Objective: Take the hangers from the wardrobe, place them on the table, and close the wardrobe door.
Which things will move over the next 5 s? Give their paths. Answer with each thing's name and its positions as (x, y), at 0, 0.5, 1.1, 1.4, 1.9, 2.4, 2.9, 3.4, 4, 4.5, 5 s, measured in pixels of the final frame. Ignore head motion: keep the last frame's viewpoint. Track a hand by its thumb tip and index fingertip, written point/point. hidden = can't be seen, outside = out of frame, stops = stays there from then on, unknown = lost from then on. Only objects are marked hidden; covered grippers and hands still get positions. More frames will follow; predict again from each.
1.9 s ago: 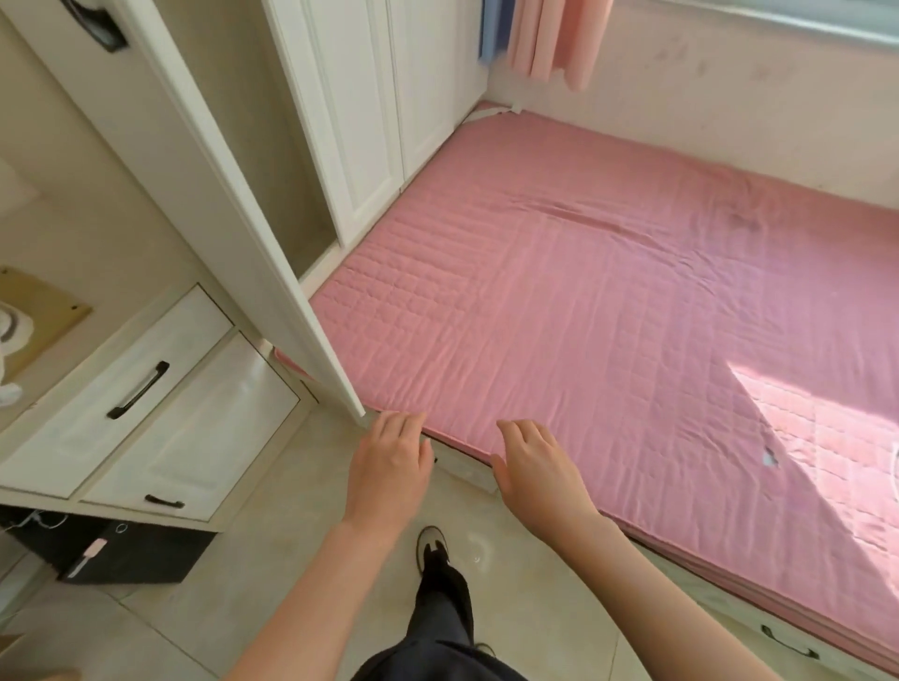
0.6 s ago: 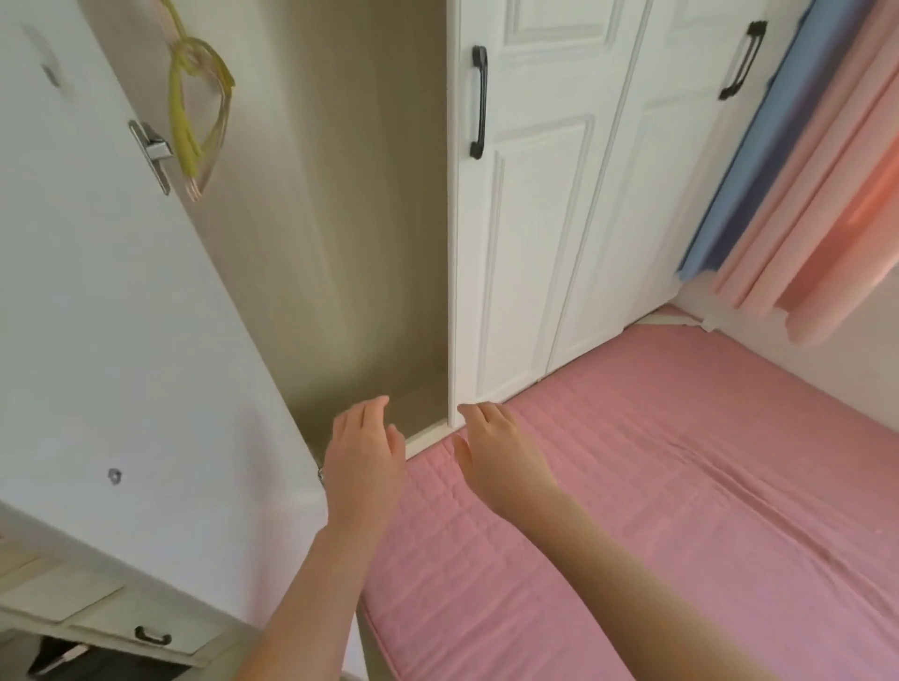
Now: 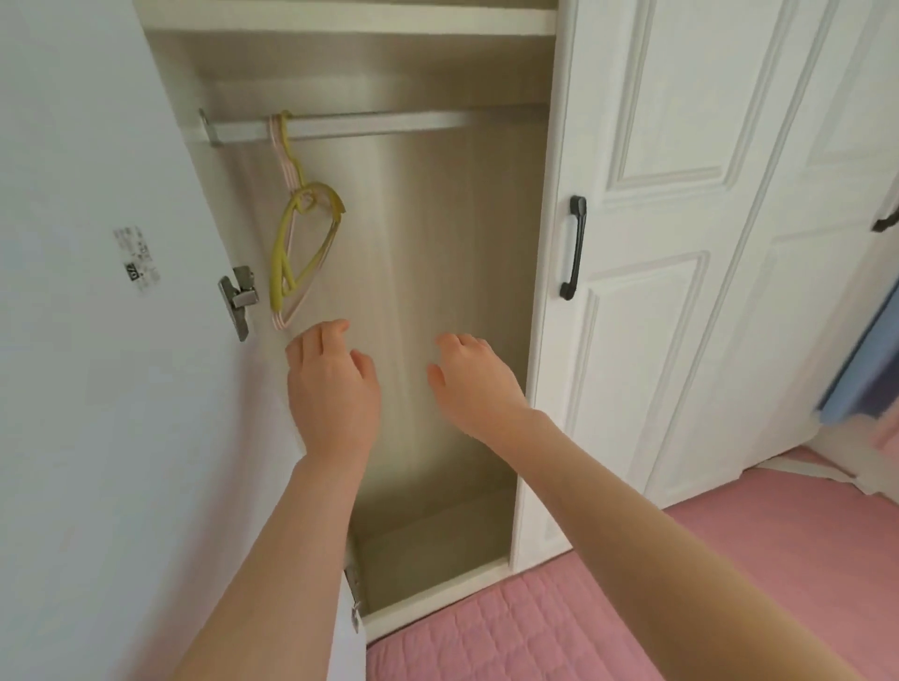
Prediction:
bunch of pink and yellow hangers: (301, 241) (301, 241) (309, 236) (324, 247) (325, 236) (332, 207) (368, 260) (436, 447) outside outside hidden
left hand: (350, 355)/(345, 325) (308, 248)/(298, 221) (283, 246)/(301, 247) (321, 256)/(322, 256) (321, 253)/(321, 251) (309, 217)/(319, 205) (358, 293)/(368, 276) (413, 523)/(422, 500) outside unknown
right hand: (438, 359)/(443, 348) (396, 261)/(403, 257) (340, 201)/(340, 233) (320, 223)/(326, 233) (329, 251)/(332, 248) (354, 203)/(349, 209) (404, 253)/(392, 261) (490, 480)/(471, 492) outside unknown

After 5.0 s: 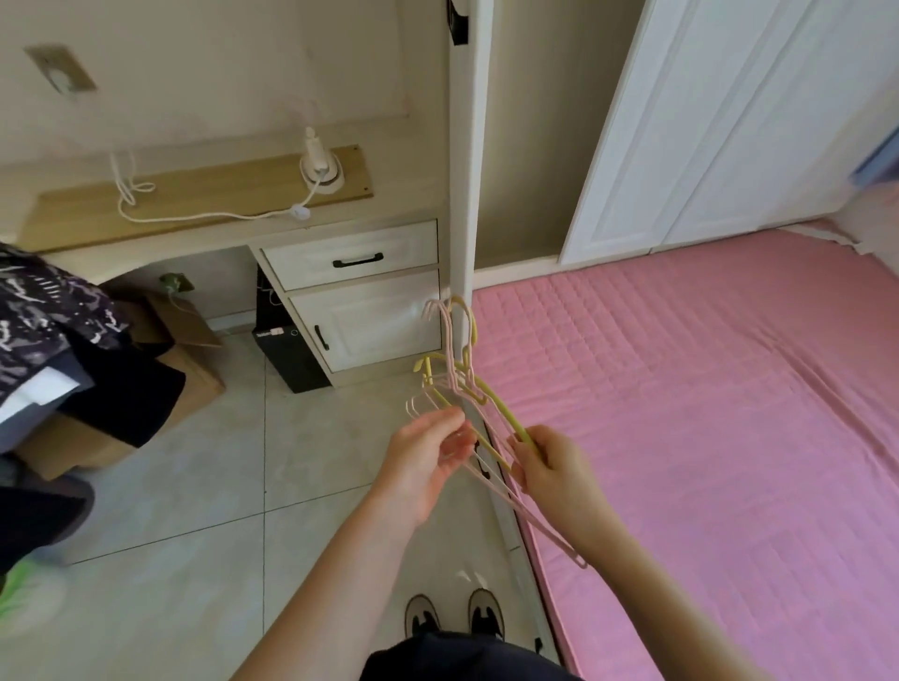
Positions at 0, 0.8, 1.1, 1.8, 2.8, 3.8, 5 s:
bunch of pink and yellow hangers: (480, 418) (430, 427) (368, 410) (207, 342) (300, 152) (343, 74) (372, 95)
left hand: (466, 418)/(468, 415) (371, 392)/(397, 388) (328, 380)/(349, 378) (207, 309)/(222, 324) (316, 113)/(326, 121) (331, 71)/(335, 78) (360, 128)/(369, 134)
right hand: (517, 440)/(521, 468) (484, 450)/(478, 463) (405, 430)/(404, 435) (242, 369)/(238, 377) (326, 208)/(322, 220) (367, 138)/(366, 149) (385, 147)/(389, 156)

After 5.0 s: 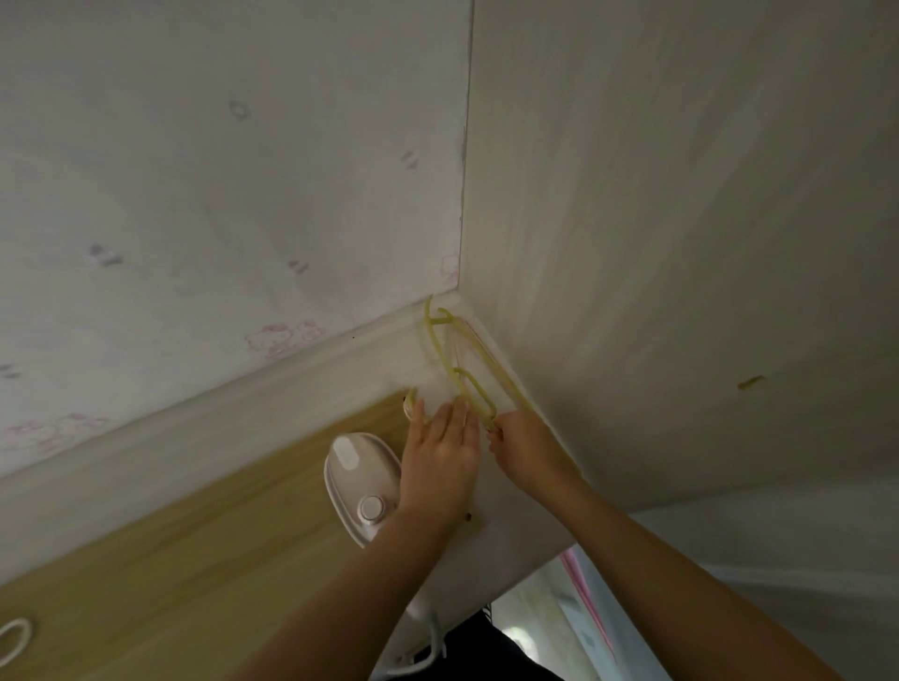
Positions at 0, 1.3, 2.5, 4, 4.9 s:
bunch of pink and yellow hangers: (475, 382) (486, 406) (526, 454) stops
white wardrobe door with black handle: (787, 576) (787, 576) (787, 576) outside outside
left hand: (457, 444)/(463, 428) (447, 467)/(441, 436) outside/(578, 661) unknown
right hand: (488, 431)/(498, 445) (500, 454)/(500, 449) outside unknown

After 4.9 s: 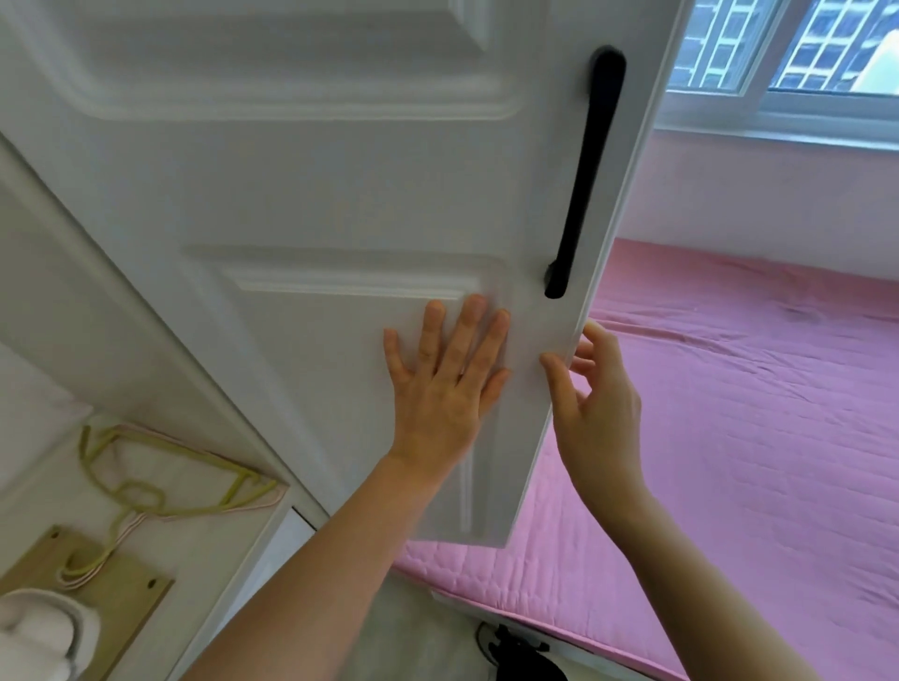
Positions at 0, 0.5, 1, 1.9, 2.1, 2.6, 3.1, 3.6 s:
white wardrobe door with black handle: (393, 225) (311, 200) (228, 194) (179, 188) (160, 189) (143, 199) (136, 196) (149, 181)
left hand: (508, 365)/(493, 312) (470, 282)/(462, 231) (400, 249)/(401, 200) (345, 230)/(335, 179) (332, 226)/(324, 177) (316, 226)/(310, 182) (306, 227)/(306, 179) (312, 234)/(309, 184)
right hand: (551, 355)/(565, 319) (490, 259)/(511, 224) (437, 214)/(448, 185) (379, 230)/(384, 164) (361, 234)/(363, 175) (331, 232)/(338, 173) (330, 234)/(335, 172) (346, 235)/(348, 167)

